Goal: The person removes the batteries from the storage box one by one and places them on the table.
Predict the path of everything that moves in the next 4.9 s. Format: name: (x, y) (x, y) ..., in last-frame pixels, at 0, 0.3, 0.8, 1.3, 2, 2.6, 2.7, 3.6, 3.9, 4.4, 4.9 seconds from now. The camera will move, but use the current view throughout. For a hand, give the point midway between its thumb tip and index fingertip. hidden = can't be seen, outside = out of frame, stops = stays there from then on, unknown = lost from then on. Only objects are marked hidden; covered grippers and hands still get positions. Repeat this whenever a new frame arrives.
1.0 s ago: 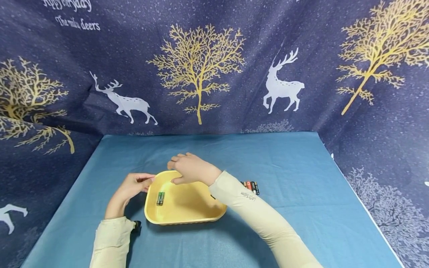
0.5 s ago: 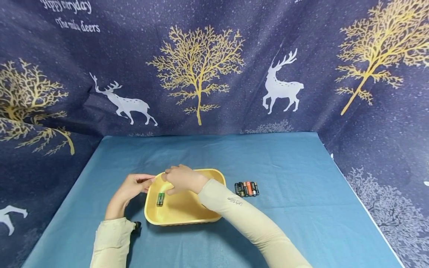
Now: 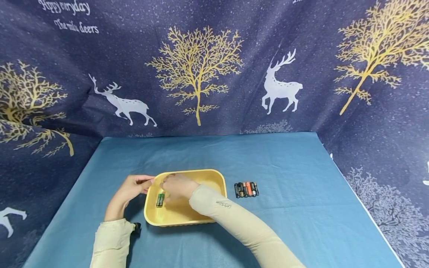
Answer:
green battery: (162, 200) (162, 200) (161, 201) (162, 201) (169, 196) (178, 188) (181, 186) (218, 174) (233, 171) (253, 177) (258, 186)
right hand: (161, 196) (161, 203) (157, 204) (157, 202) (163, 198) (174, 189) (177, 188) (215, 176) (230, 173) (252, 179) (259, 188)

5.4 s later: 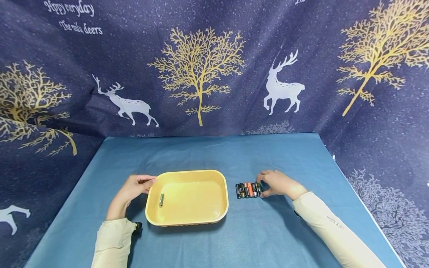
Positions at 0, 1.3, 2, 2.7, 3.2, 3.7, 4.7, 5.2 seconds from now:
right hand: (259, 192) (234, 174) (202, 170) (167, 186) (161, 198) (160, 202) stops

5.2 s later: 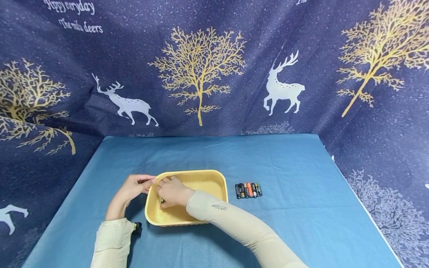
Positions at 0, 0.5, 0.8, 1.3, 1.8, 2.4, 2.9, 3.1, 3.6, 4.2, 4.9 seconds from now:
green battery: (162, 199) (166, 196) (170, 194) (175, 192) (182, 187) (196, 181) (207, 177) (213, 176) (226, 175) (244, 176) (261, 185)
right hand: (158, 201) (162, 199) (166, 197) (171, 193) (179, 188) (193, 182) (205, 180) (211, 179) (224, 178) (243, 180) (261, 187)

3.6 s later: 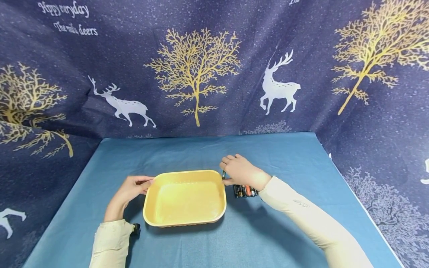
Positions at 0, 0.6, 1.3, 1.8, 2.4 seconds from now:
green battery: (223, 175) (242, 176) (259, 184) (260, 187) (260, 187)
right hand: (221, 177) (241, 179) (258, 186) stops

